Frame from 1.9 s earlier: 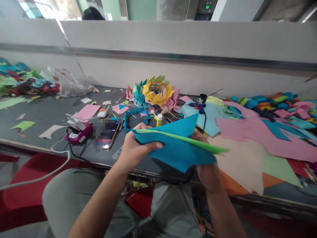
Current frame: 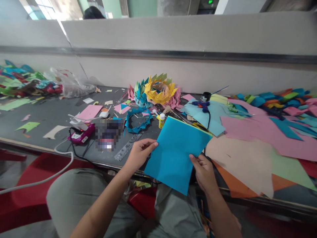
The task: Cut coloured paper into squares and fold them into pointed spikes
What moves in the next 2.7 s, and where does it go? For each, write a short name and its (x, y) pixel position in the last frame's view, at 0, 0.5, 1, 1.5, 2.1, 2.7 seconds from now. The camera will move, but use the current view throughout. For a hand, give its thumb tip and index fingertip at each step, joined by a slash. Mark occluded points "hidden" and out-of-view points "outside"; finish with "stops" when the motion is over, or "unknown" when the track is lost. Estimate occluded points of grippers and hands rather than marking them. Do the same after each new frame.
stack of blue and green paper sheets: (177, 154) (187, 164) (188, 165) (181, 141) (164, 148) (163, 147)
left hand: (158, 142)/(158, 144) (163, 167)/(163, 173) (165, 162)/(167, 165) (166, 158)/(166, 159) (170, 181)/(169, 163) (159, 175)/(158, 159)
right hand: (190, 155)/(185, 154) (193, 166)/(192, 165) (181, 162)/(177, 158) (181, 156)/(178, 151) (174, 142)/(170, 136) (174, 172)/(171, 159)

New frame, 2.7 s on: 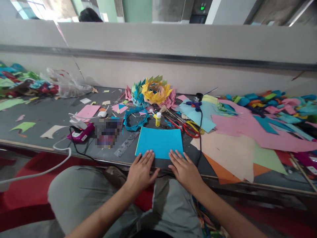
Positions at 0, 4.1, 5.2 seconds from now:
stack of blue and green paper sheets: (160, 143) (155, 148) (159, 153)
right hand: (170, 165)/(168, 154) (179, 161)/(174, 163) (168, 165)/(163, 159)

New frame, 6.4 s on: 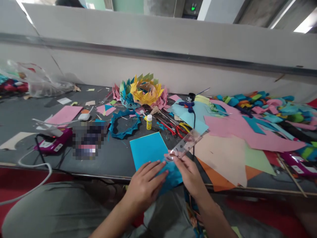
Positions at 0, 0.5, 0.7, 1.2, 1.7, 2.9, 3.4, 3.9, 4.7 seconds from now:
stack of blue and green paper sheets: (155, 161) (152, 172) (152, 166) stops
clear plastic ruler: (184, 145) (162, 149) (159, 151) (159, 146) stops
left hand: (158, 177)/(164, 167) (148, 173)/(149, 161) (151, 166)/(153, 159) (153, 169)/(158, 154) (153, 167)/(155, 150) (151, 166)/(155, 150) (152, 165)/(155, 149) (154, 164)/(155, 149) (149, 159)/(152, 145)
right hand: (175, 157)/(170, 152) (165, 153)/(158, 147) (162, 154)/(154, 148) (174, 134)/(172, 135) (179, 124)/(180, 127) (159, 129)/(159, 131) (175, 133)/(175, 138) (169, 118)/(169, 122) (198, 118)/(201, 123)

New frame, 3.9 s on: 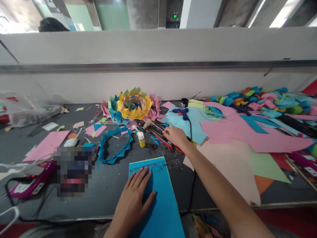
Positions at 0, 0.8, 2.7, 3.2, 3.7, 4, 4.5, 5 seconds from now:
pink marker pen: (96, 152) hidden hidden hidden hidden outside (182, 200) (177, 170)
left hand: (154, 192)/(153, 172) (149, 184)/(150, 166) (123, 182)/(130, 178) (108, 142)/(104, 142) unknown
right hand: (165, 132)/(167, 135) (197, 128)/(200, 132) unknown

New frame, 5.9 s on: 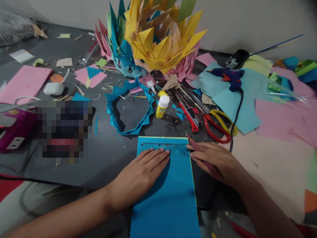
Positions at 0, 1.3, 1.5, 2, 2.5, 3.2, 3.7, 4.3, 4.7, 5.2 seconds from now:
pink marker pen: (205, 159) (161, 137) (160, 138) (170, 134) (178, 129) (179, 128) (182, 128) (181, 129) (180, 129) (194, 133)
right hand: (198, 160)/(190, 157) (153, 137)/(149, 141) (153, 139)/(148, 143) (161, 135)/(159, 142) (170, 131)/(170, 140) (170, 130)/(171, 139) (173, 130)/(175, 140) (171, 132)/(171, 139) (171, 131)/(172, 139) (184, 139)/(174, 132)

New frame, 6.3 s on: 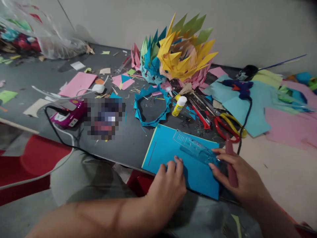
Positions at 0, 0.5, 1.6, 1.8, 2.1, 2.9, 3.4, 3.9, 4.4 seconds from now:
stack of blue and green paper sheets: (182, 159) (183, 152) stops
clear plastic ruler: (197, 149) (184, 151) (180, 155) (180, 154) (180, 154) stops
pink marker pen: (231, 162) (212, 158) (207, 157) (207, 157) (207, 157) (207, 157) (207, 157) (200, 131) (173, 132)
left hand: (180, 175)/(181, 162) (180, 177)/(184, 165) (177, 169)/(184, 160) stops
right hand: (213, 164)/(215, 157) (199, 162)/(199, 158) (196, 161)/(194, 158) (196, 161)/(194, 159) (196, 161)/(193, 159) (197, 161)/(194, 159) (197, 162)/(194, 159) (187, 135)/(178, 137) (167, 135)/(164, 140)

